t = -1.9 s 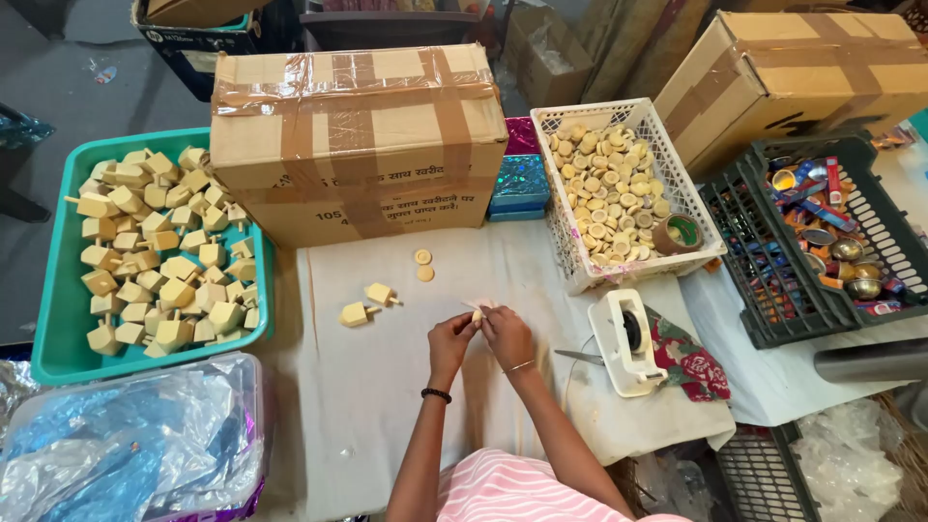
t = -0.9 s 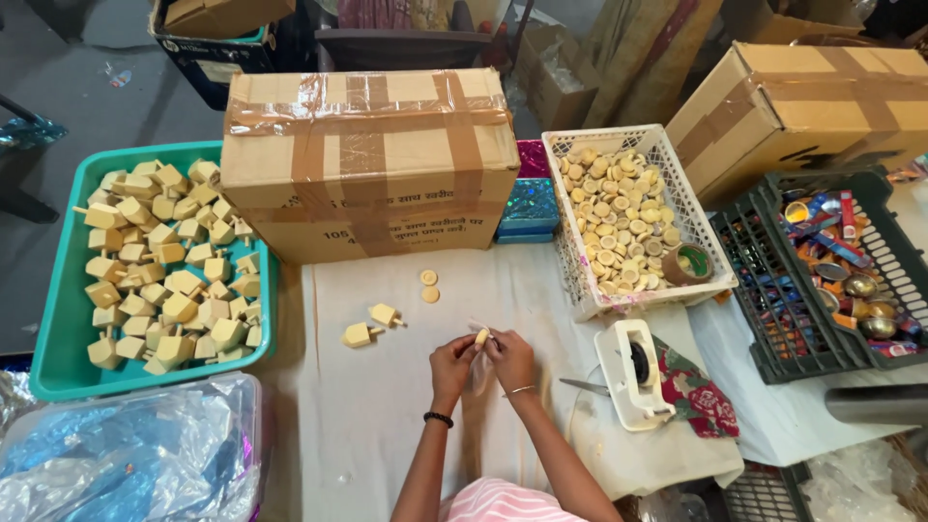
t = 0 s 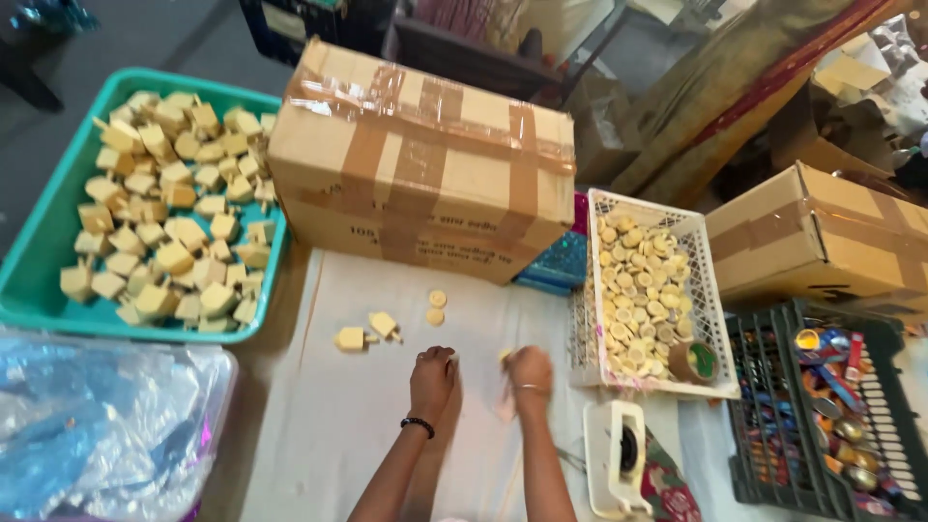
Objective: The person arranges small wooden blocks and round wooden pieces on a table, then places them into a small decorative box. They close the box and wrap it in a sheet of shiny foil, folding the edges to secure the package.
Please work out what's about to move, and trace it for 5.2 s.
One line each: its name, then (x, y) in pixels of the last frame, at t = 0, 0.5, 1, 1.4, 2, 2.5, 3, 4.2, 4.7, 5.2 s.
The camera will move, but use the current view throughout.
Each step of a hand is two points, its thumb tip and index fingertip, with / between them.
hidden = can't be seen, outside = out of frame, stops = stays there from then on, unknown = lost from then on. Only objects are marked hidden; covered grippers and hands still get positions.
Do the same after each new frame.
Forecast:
round wooden disc: (506, 355) (478, 357) (489, 358) stops
round wooden disc: (435, 316) (433, 327) (456, 384) (467, 389) (465, 385) (463, 382) (469, 382) (543, 320) hidden hidden
wooden spinning-top block: (383, 323) (383, 323) (383, 323) (383, 323) (383, 323) (383, 323) (383, 323) (383, 323) (408, 329) (449, 376)
pale pink cloth: (506, 402) (486, 351) (461, 387) (472, 409) (467, 396) (465, 395) (473, 395) (545, 326) (514, 340) (512, 345)
left hand: (449, 365)/(452, 353) (434, 337)/(436, 331) (453, 377)/(457, 386) (467, 387)/(472, 396) (463, 387)/(465, 381) (460, 387)/(461, 380) (468, 390)/(467, 380) (415, 343)/(398, 306) (409, 340)/(409, 315) (441, 358)/(448, 372)
right hand: (508, 358)/(516, 361) (481, 355)/(486, 360) (467, 383)/(469, 378) (473, 393)/(477, 375) (476, 385)/(479, 372) (472, 383)/(475, 369) (477, 382)/(483, 371) (552, 327)/(550, 321) (512, 337)/(516, 330) (521, 348)/(522, 343)

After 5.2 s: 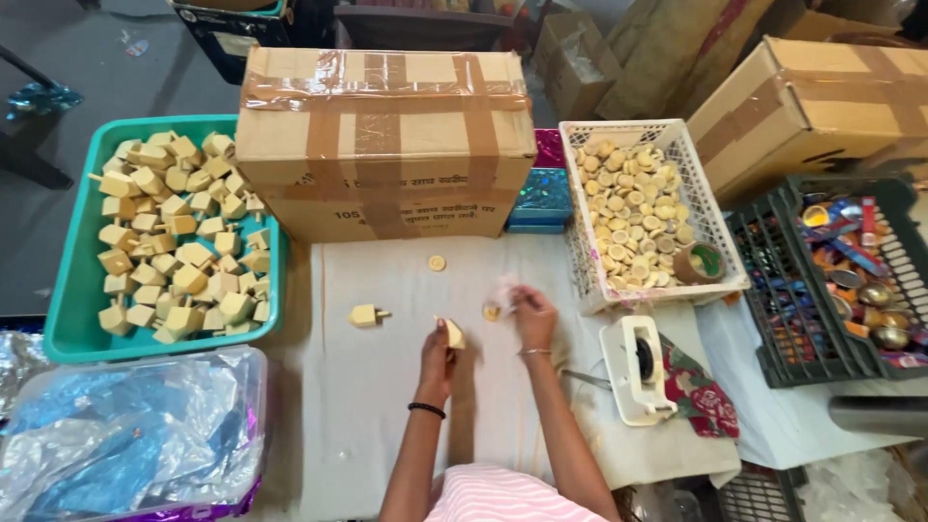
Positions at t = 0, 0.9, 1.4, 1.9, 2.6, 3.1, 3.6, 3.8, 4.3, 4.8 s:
wooden spinning-top block: (452, 335) (416, 350) (433, 352) (451, 354) hidden hidden hidden hidden (477, 348) (520, 300)
pale pink cloth: (506, 294) (425, 362) (439, 356) (452, 352) (452, 357) (438, 358) (449, 346) (470, 336) (482, 359) (529, 315)
left hand: (441, 320)/(451, 332) (401, 333)/(413, 330) (429, 330)/(439, 326) (446, 347)/(451, 339) (444, 347)/(454, 346) (429, 351)/(426, 345) (438, 338)/(444, 335) (462, 343)/(465, 339) (460, 362)/(446, 329) (413, 265)/(384, 245)
right hand: (515, 295)/(515, 290) (431, 360)/(419, 342) (430, 354)/(422, 336) (453, 336)/(447, 325) (447, 349)/(444, 346) (431, 356)/(429, 349) (435, 341)/(439, 336) (481, 313)/(460, 318) (485, 338)/(477, 336) (523, 316)/(525, 293)

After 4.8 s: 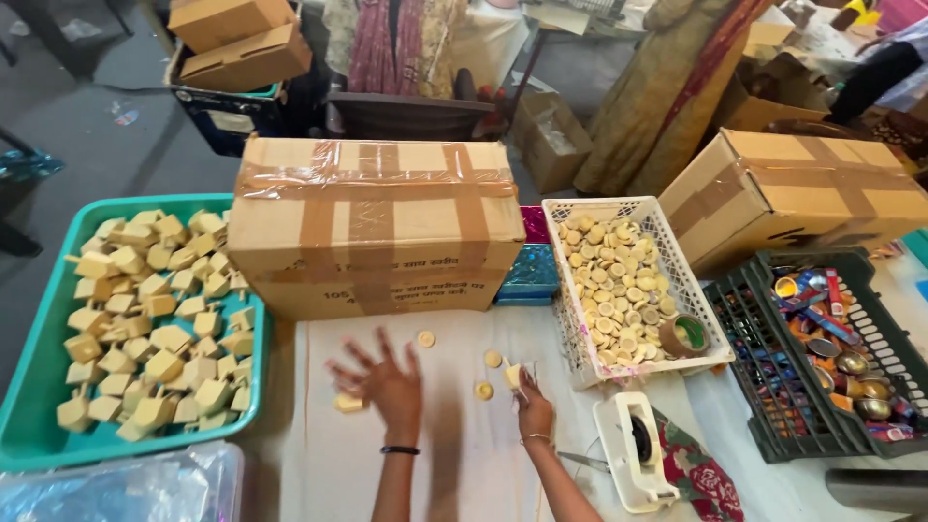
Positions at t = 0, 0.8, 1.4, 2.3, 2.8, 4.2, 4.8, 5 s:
wooden spinning-top block: (348, 402) (438, 381) (443, 387) (451, 396) (438, 394) (432, 424) (482, 403) (459, 413)
pale pink cloth: (525, 391) hidden hidden (474, 433) (445, 393) (456, 433) (490, 418) (469, 417)
left hand: (408, 347)/(378, 327) (439, 401)/(428, 370) (443, 397)/(411, 365) (432, 402)/(443, 384) (438, 413)/(434, 379) (424, 441)/(412, 417) outside outside
right hand: (519, 393)/(520, 369) (461, 379)/(456, 372) (422, 361)/(436, 334) (486, 437)/(483, 415) (443, 414)/(437, 390) (465, 433)/(449, 412) (505, 398)/(508, 388) (457, 384)/(503, 356)

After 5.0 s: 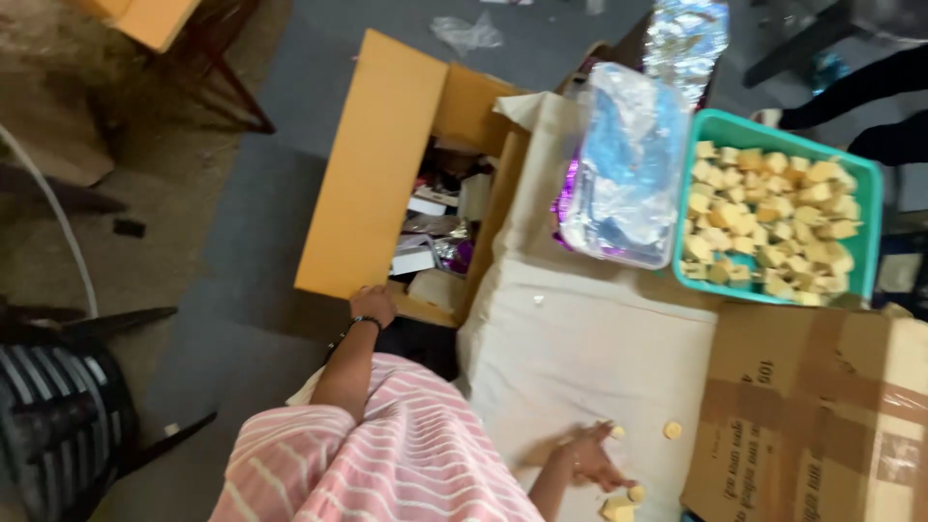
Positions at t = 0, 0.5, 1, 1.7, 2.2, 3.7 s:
pale pink cloth: (578, 428) (614, 380) stops
large open orange cardboard carton: (420, 196) (394, 171) (372, 162) (359, 132) (351, 123) (361, 111)
left hand: (397, 305)/(390, 291) (365, 263)/(379, 215) (345, 247)/(362, 205) (455, 237)/(457, 231) (443, 229)/(442, 212) (453, 169)/(449, 166)
right hand: (613, 427)/(638, 486) (536, 280)/(593, 303) (428, 316)/(423, 282) (445, 313)/(443, 300) (442, 317)/(438, 301) (446, 309)/(441, 298)

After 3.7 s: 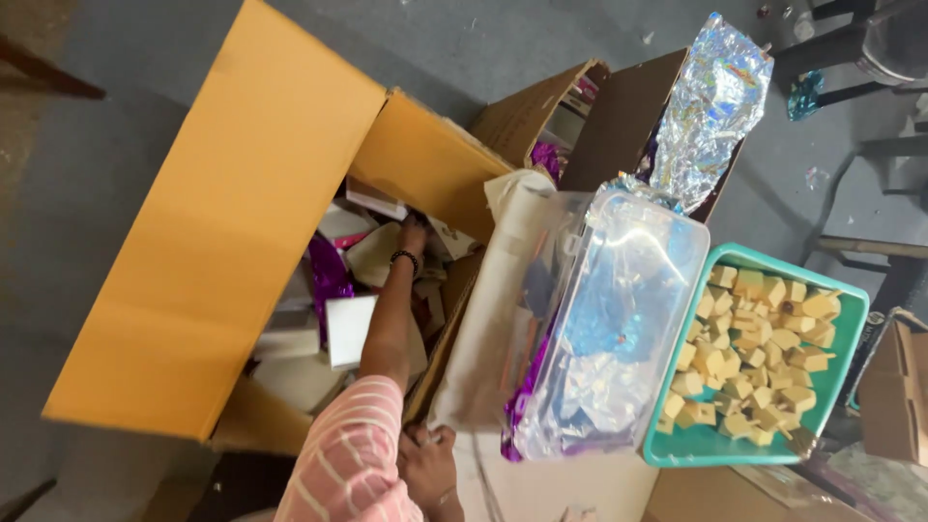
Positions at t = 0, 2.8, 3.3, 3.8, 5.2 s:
left hand: (419, 224)/(414, 213) outside unknown
right hand: (396, 467)/(391, 452) outside outside outside outside

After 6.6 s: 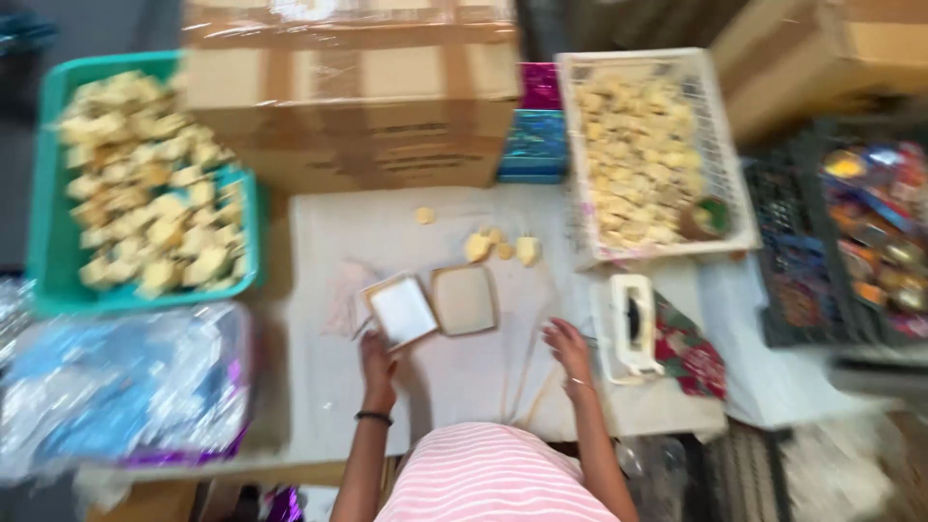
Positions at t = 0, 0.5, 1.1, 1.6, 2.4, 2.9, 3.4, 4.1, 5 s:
pale pink cloth: (349, 296) (364, 287) (529, 273) (460, 318) (464, 277) (443, 303) (455, 281) (460, 288) (480, 249)
small white box tray: (400, 310) (432, 290) (436, 286) (454, 294) (448, 312) (444, 294) (426, 263) (439, 265) (485, 286)
left hand: (378, 335)/(378, 329) (376, 312)/(376, 307) (442, 322)/(445, 312) (432, 299)/(447, 321) (437, 310)/(452, 323) (450, 291)/(462, 284) (437, 286)/(430, 260) (446, 277)/(454, 271) (514, 298)/(502, 318)
right hand: (555, 329)/(552, 320) (521, 333)/(517, 318) (539, 285)/(545, 260) (456, 303)/(449, 291) (470, 281)/(460, 271) (446, 298)/(428, 277) (481, 278)/(467, 261) (454, 273)/(470, 242) (514, 290)/(492, 290)

